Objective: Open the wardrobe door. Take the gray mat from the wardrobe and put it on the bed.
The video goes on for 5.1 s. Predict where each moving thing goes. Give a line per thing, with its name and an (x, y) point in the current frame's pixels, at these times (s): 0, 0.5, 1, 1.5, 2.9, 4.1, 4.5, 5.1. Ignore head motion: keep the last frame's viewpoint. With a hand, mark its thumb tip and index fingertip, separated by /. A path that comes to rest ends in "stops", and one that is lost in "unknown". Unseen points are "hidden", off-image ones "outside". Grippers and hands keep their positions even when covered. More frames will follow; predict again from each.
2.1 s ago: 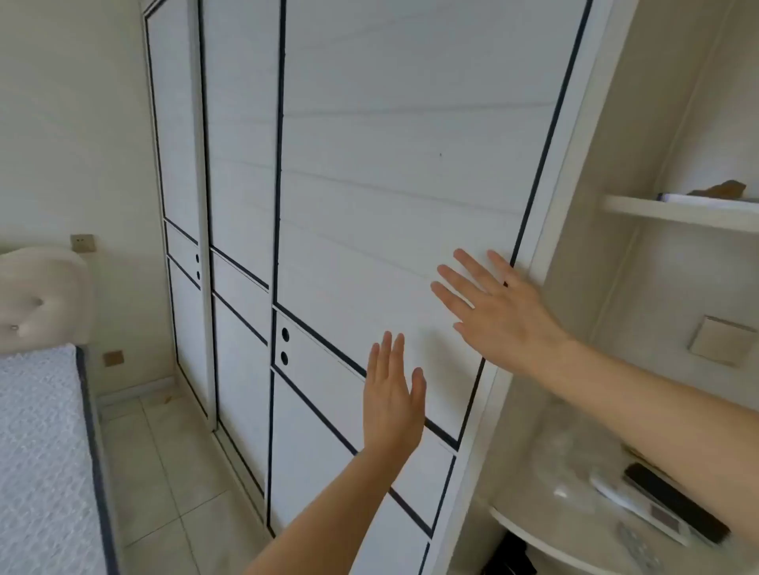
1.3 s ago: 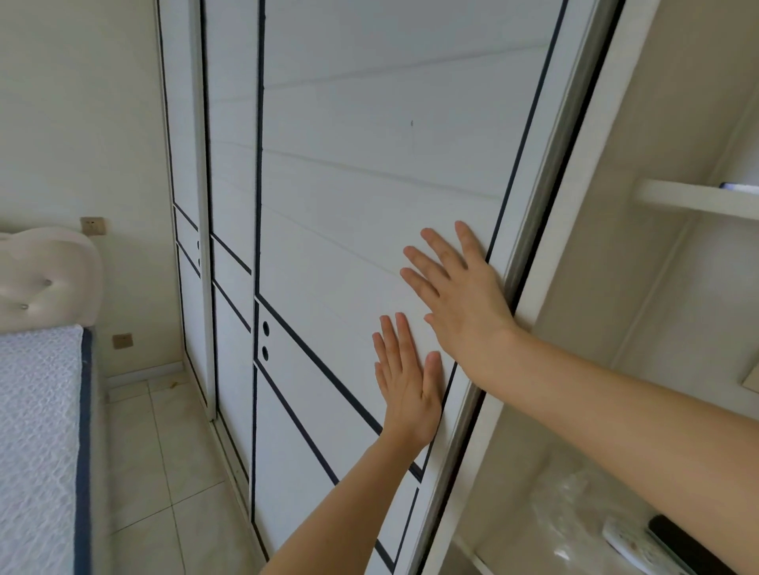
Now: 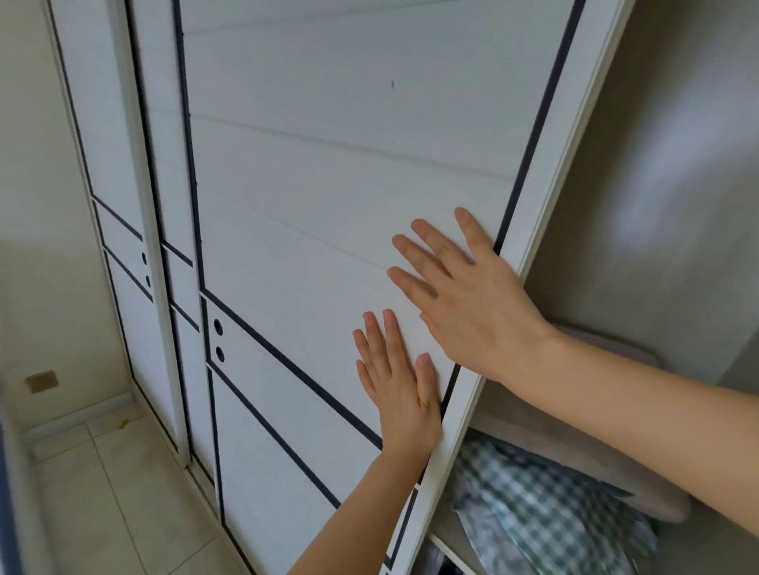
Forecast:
white sliding wardrobe door with black trim: (338, 243) (264, 210) (210, 185) (196, 177) (303, 275) stops
gray mat with blue quilted patch: (581, 445) (581, 445) (581, 445) (581, 445) (581, 445) (488, 330) (518, 308) (448, 278)
left hand: (415, 351)/(381, 313) (324, 297)/(302, 271) (269, 264)/(255, 245) (260, 262)/(244, 237) (445, 420)/(447, 377) (473, 288)/(485, 281) (512, 225)/(518, 188) (399, 277)/(357, 240)
right hand: (415, 312)/(384, 253) (319, 269)/(295, 216) (264, 244)/(242, 197) (256, 232)/(237, 194) (487, 373)/(487, 359) (525, 329)/(517, 296) (587, 270)/(586, 246) (696, 321)/(740, 389)

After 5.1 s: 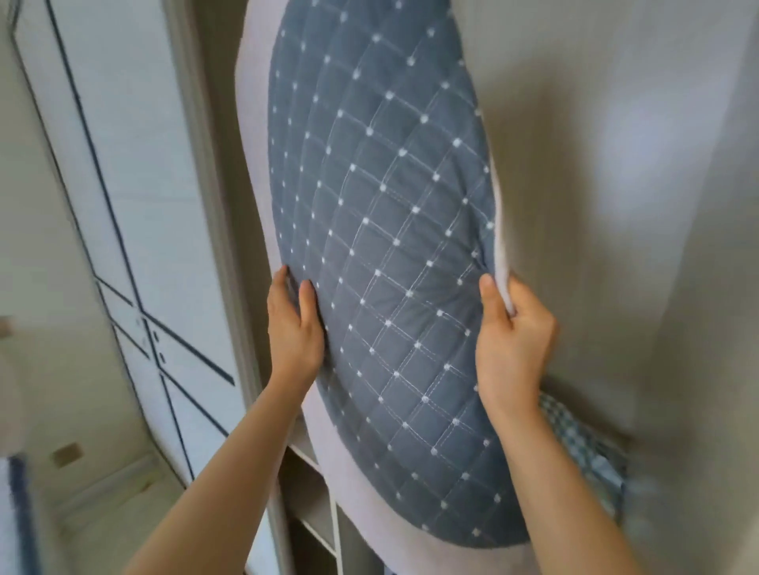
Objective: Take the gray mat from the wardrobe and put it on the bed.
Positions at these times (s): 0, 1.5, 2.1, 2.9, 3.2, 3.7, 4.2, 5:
gray mat with blue quilted patch: (385, 285) outside (30, 469) (35, 412) (16, 409) outside outside outside
left hand: (306, 283)/(287, 265) outside outside outside outside outside outside outside
right hand: (485, 279)/(488, 316) (53, 413)/(103, 373) (68, 418)/(104, 401) (81, 365)/(109, 372) (73, 360)/(99, 380) (49, 398)/(62, 430) (6, 454)/(8, 475) outside

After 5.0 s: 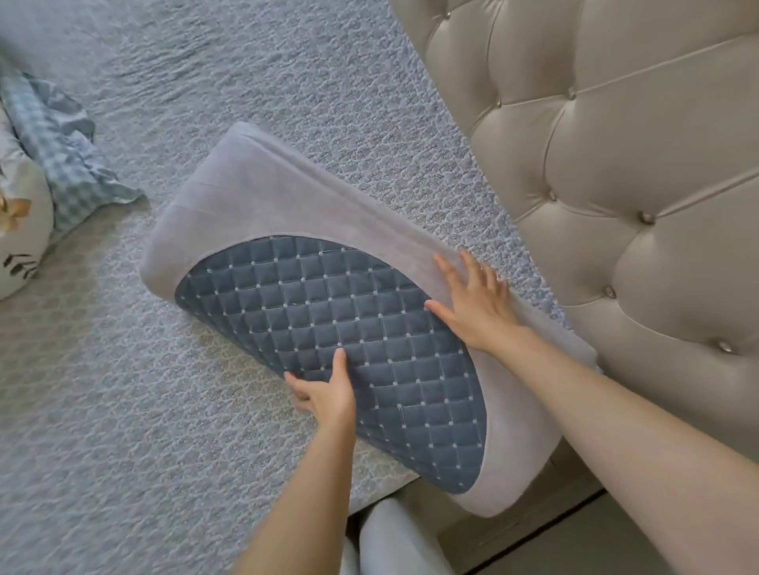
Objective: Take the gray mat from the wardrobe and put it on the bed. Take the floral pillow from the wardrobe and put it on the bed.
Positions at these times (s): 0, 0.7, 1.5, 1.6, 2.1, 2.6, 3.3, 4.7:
gray mat with blue quilted patch: (362, 314) (422, 237) (399, 196) (395, 199) (398, 202) (447, 174) (447, 174) hidden
left hand: (342, 350)/(288, 375) (416, 304)/(358, 276) (384, 274)/(338, 275) (385, 271)/(340, 273) (400, 335)/(365, 303) (259, 502)/(254, 469) outside unknown
right hand: (428, 298)/(440, 252) (487, 268)/(509, 228) (454, 209)/(481, 178) (457, 217)/(481, 180) (442, 260)/(453, 221) (293, 465)/(281, 427) outside unknown

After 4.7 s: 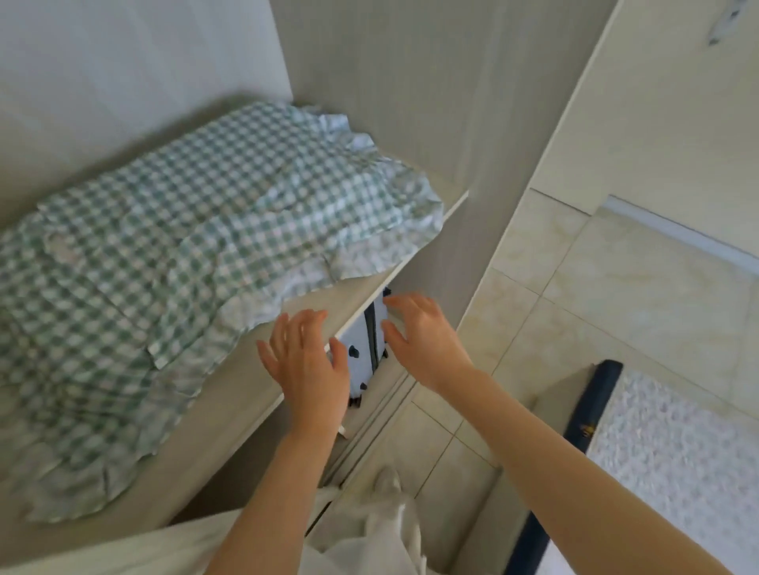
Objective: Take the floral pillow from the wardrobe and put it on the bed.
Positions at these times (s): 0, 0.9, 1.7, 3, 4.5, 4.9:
floral pillow with green checked back: (196, 267) (246, 212) (241, 209) (255, 165) (337, 273) (399, 275)
left hand: (330, 346)/(324, 322) (266, 291)/(226, 238) (242, 267)/(243, 255) (246, 247)/(159, 250) (276, 293)/(214, 357) (340, 285)/(291, 361)
right hand: (387, 320)/(388, 298) (324, 253)/(286, 204) (321, 245)/(282, 199) (210, 66)/(236, 74) (326, 218)/(318, 192) (370, 212)/(354, 186)

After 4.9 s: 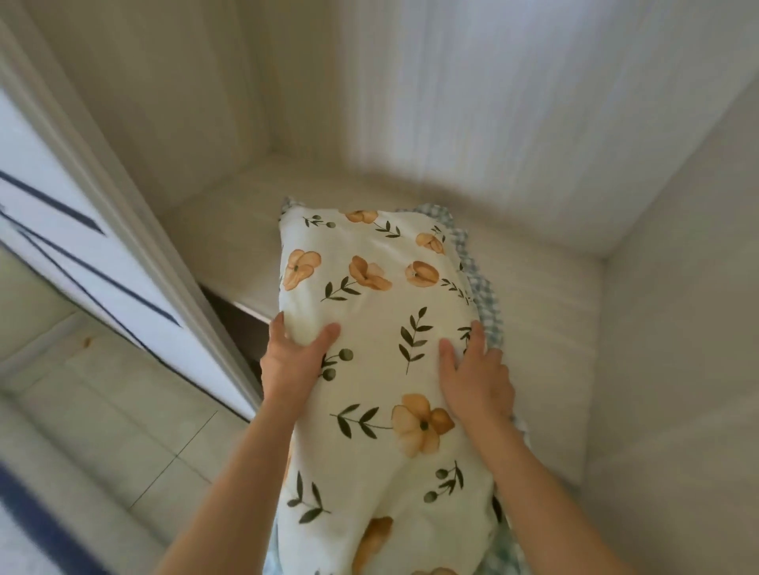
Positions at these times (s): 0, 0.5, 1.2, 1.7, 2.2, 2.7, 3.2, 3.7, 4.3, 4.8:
floral pillow with green checked back: (385, 385) (303, 329) outside outside outside outside outside outside outside outside
left hand: (337, 320)/(284, 311) (256, 468)/(119, 404) unknown
right hand: (447, 339)/(483, 321) (392, 419)/(423, 375) outside/(29, 509) outside outside outside outside outside outside outside

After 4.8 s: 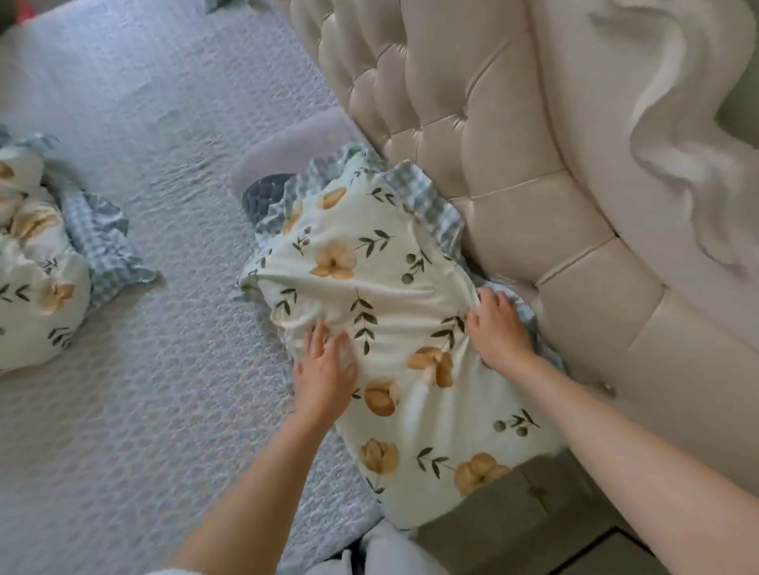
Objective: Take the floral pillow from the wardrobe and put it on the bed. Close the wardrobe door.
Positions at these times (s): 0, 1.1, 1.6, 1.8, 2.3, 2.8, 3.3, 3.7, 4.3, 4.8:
floral pillow with green checked back: (391, 332) (366, 265) (374, 277) (368, 275) (378, 261) (378, 261) hidden hidden hidden hidden
left hand: (353, 362)/(343, 328) (369, 334)/(321, 320) (376, 373)/(339, 350) (357, 382)/(330, 351) (245, 495)/(258, 480) outside outside unknown
right hand: (472, 310)/(479, 299) (429, 238)/(450, 215) (461, 296)/(482, 267) (473, 302)/(484, 273) (308, 408)/(300, 378) outside outside unknown

